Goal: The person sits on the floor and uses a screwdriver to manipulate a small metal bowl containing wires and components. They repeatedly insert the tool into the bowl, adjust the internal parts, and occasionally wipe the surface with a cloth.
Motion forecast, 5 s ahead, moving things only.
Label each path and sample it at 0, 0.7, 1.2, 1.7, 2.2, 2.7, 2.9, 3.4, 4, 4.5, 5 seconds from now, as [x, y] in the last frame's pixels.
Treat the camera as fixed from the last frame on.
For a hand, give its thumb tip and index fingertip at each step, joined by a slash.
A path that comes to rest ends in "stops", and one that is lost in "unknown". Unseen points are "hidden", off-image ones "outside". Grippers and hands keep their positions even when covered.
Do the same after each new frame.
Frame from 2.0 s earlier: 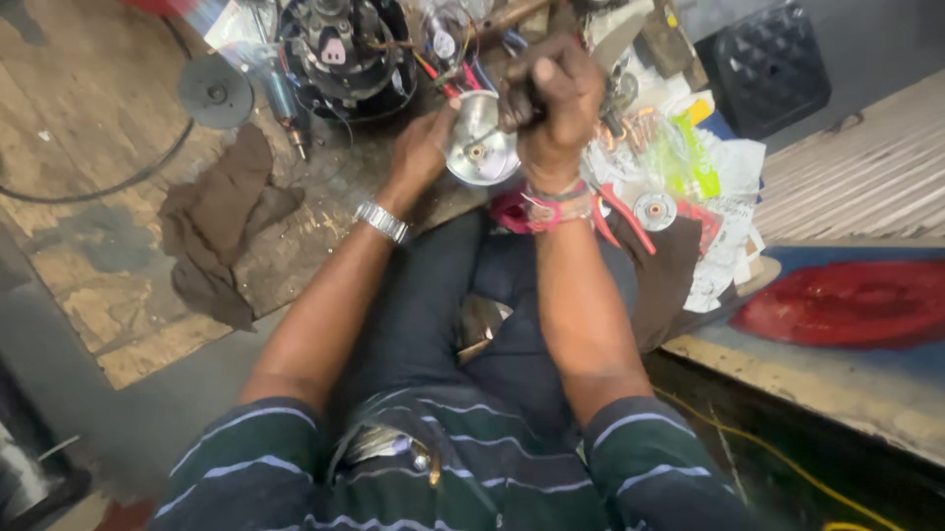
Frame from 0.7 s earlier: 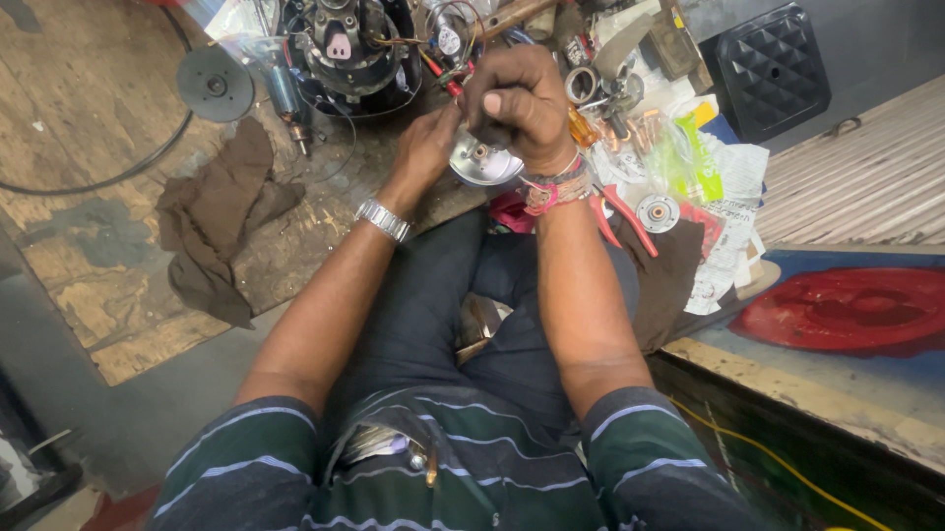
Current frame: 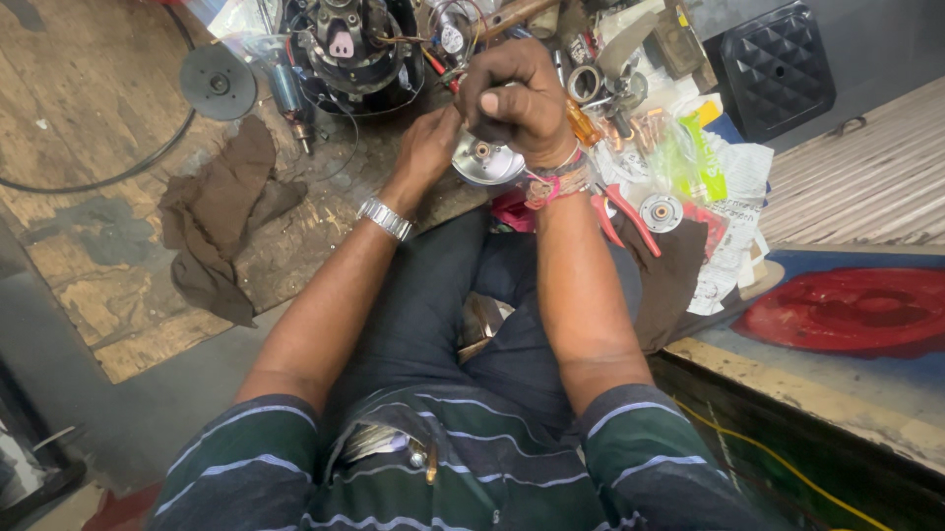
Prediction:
dark-handled screwdriver with metal cap: [481, 124] [505, 116] [472, 111] [474, 111] [477, 113] [474, 113] [483, 98] [490, 118] [491, 106] [490, 106] [477, 92]
right hand: [491, 100]/[477, 116] [544, 65]/[519, 79] [485, 69]/[467, 76] [472, 90]/[458, 97] [472, 88]/[464, 99] [467, 85]/[456, 96] [498, 46]/[482, 61] [490, 85]/[475, 84] [503, 45]/[483, 65] [495, 57]/[472, 74] [487, 47]/[470, 57]

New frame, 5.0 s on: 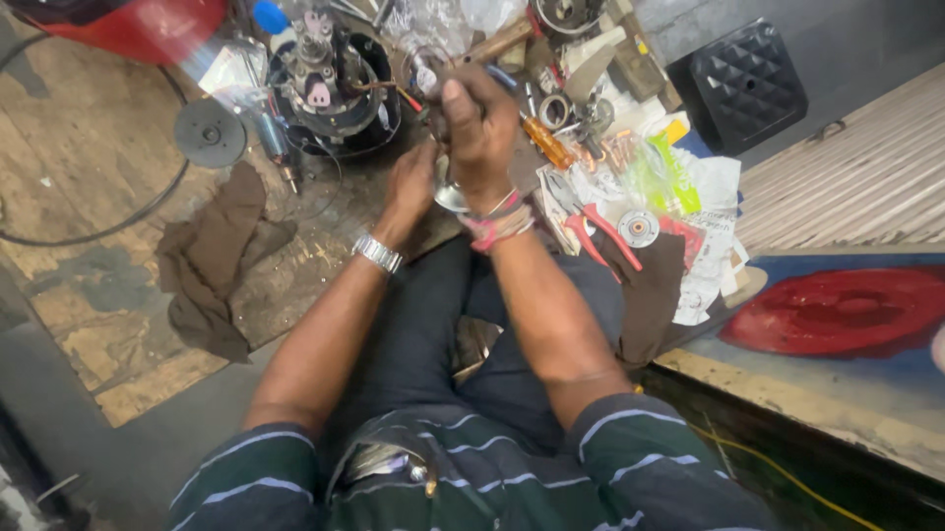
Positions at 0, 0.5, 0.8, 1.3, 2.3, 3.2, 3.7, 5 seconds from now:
small steel mixer jar with blue base: [452, 186] [466, 174] [465, 174] [470, 176] [467, 165] stops
dark-handled screwdriver with metal cap: [442, 127] [458, 152] [452, 147] [466, 128] hidden outside [669, 173] [508, 134]
left hand: [430, 143]/[438, 151] [431, 148]/[438, 158] [430, 140]/[436, 161] [428, 129]/[439, 132] [435, 132]/[440, 141] [440, 140]/[445, 144] [435, 139]/[441, 144] [488, 211]/[481, 159]
right hand: [445, 87]/[433, 96] [446, 137]/[434, 130] [445, 134]/[430, 134] [439, 92]/[444, 95] [767, 449]/[787, 399] [835, 326]/[824, 266] [721, 152]/[696, 136] [523, 110]/[506, 99]

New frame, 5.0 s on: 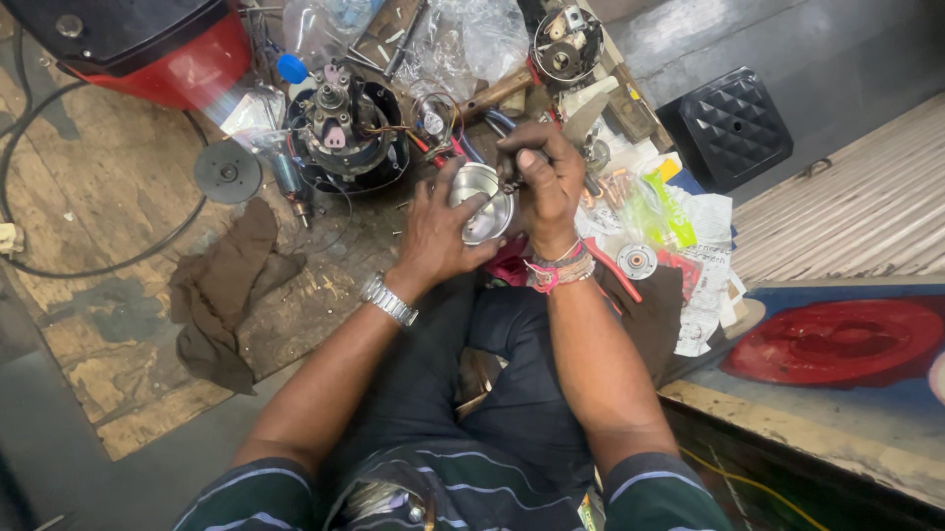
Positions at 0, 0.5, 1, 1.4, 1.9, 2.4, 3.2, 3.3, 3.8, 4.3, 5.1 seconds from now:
dark-handled screwdriver with metal cap: [511, 177] [506, 167] [480, 159] [493, 176] [493, 168] [486, 185] [489, 166] [499, 174] [493, 166] [504, 177] [501, 181]
left hand: [492, 247]/[485, 199] [493, 246]/[483, 196] [495, 245]/[469, 168] [494, 245]/[470, 171] [492, 242]/[469, 169] [495, 245]/[475, 179] [496, 243]/[463, 168] stops
right hand: [525, 155]/[508, 145] [522, 131]/[501, 126] [486, 118]/[469, 119] [485, 149]/[471, 133] [501, 124]/[486, 122] [483, 167]/[472, 164] [508, 113]/[495, 115] [496, 135]/[479, 131] [505, 118]/[491, 118] [507, 164]/[482, 158] [501, 154]/[486, 144]

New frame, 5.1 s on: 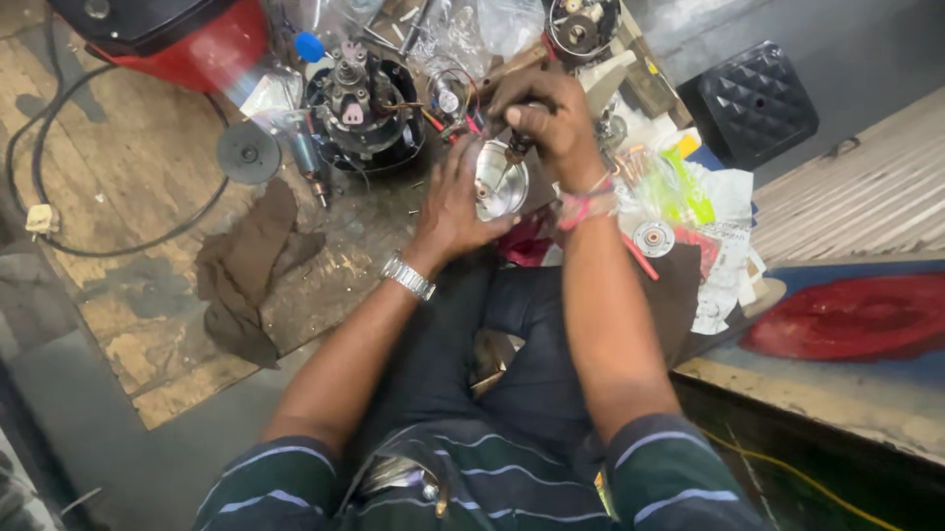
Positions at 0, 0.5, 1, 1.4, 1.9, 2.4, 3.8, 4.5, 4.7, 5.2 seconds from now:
small steel mixer jar with blue base: [498, 180] [498, 174] [490, 177] [486, 176] [473, 89] [483, 85] [489, 177] [495, 190] stops
dark-handled screwdriver with metal cap: [517, 148] [545, 147] [606, 124] [636, 117] [551, 138] [554, 127] [614, 130] [546, 137] [537, 148] [530, 149]
left hand: [510, 221]/[475, 138] [506, 217]/[474, 134] [506, 228]/[482, 150] [490, 217]/[468, 194] [418, 99]/[435, 119] [437, 101]/[446, 118] [464, 182]/[454, 158] [472, 175]/[485, 150] stops
right hand: [517, 118]/[502, 110] [601, 81]/[583, 92] [679, 83]/[665, 85] [624, 84]/[629, 89] [506, 164]/[547, 65] [506, 146]/[544, 70] [632, 121]/[650, 91] [542, 108]/[566, 76] [560, 98]/[561, 104] [546, 111]/[551, 104]

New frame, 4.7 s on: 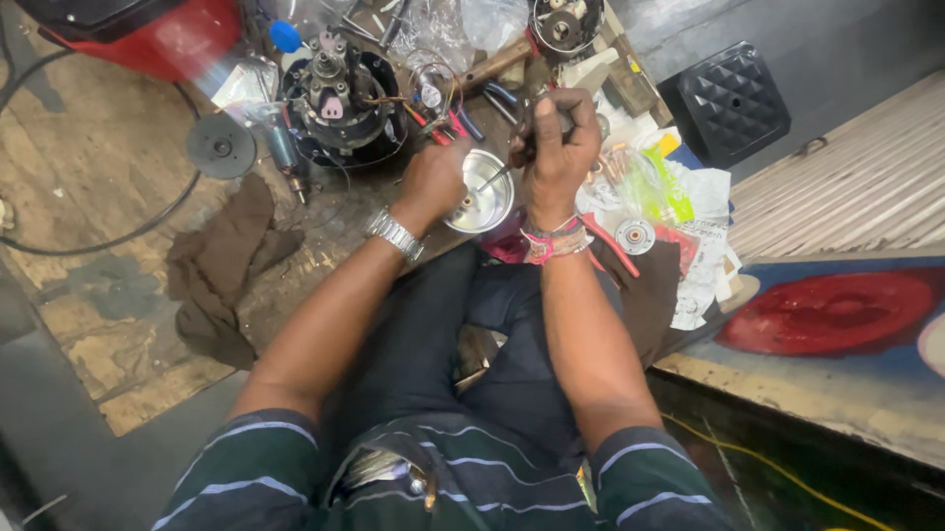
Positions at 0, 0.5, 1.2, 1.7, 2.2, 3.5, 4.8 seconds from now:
dark-handled screwdriver with metal cap: [520, 152] [513, 154] [509, 152] [486, 144] [517, 154] [497, 155] [492, 154]
right hand: [543, 102]/[544, 109] [529, 116]/[534, 109] [536, 111]/[522, 99] [477, 125]/[457, 126] [560, 104]/[539, 104] [502, 125]/[487, 137] [497, 120]/[483, 142]

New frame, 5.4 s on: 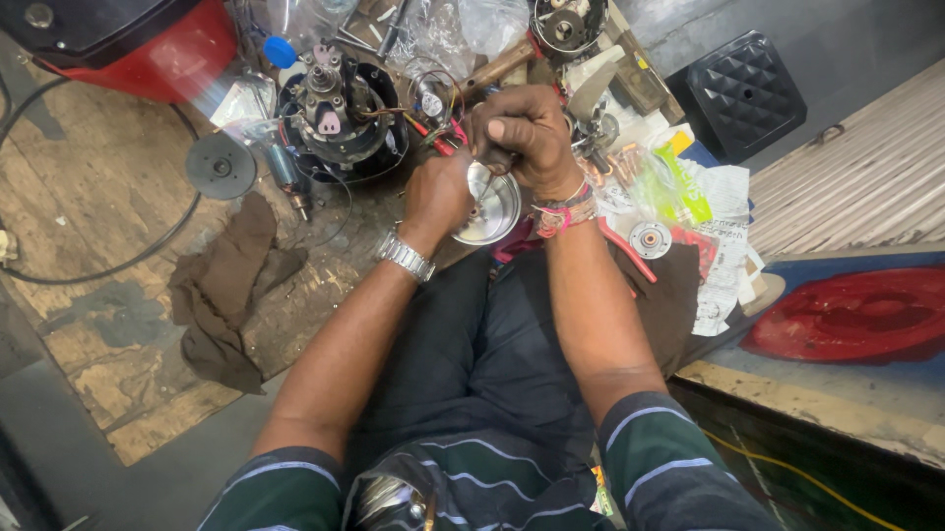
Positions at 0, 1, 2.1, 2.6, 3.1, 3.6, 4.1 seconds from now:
right hand: [498, 126]/[484, 147] [531, 106]/[511, 112] [499, 142]/[484, 135] [496, 129]/[489, 116] [482, 99]/[457, 100] [515, 139]/[495, 137] [464, 128]/[472, 121]

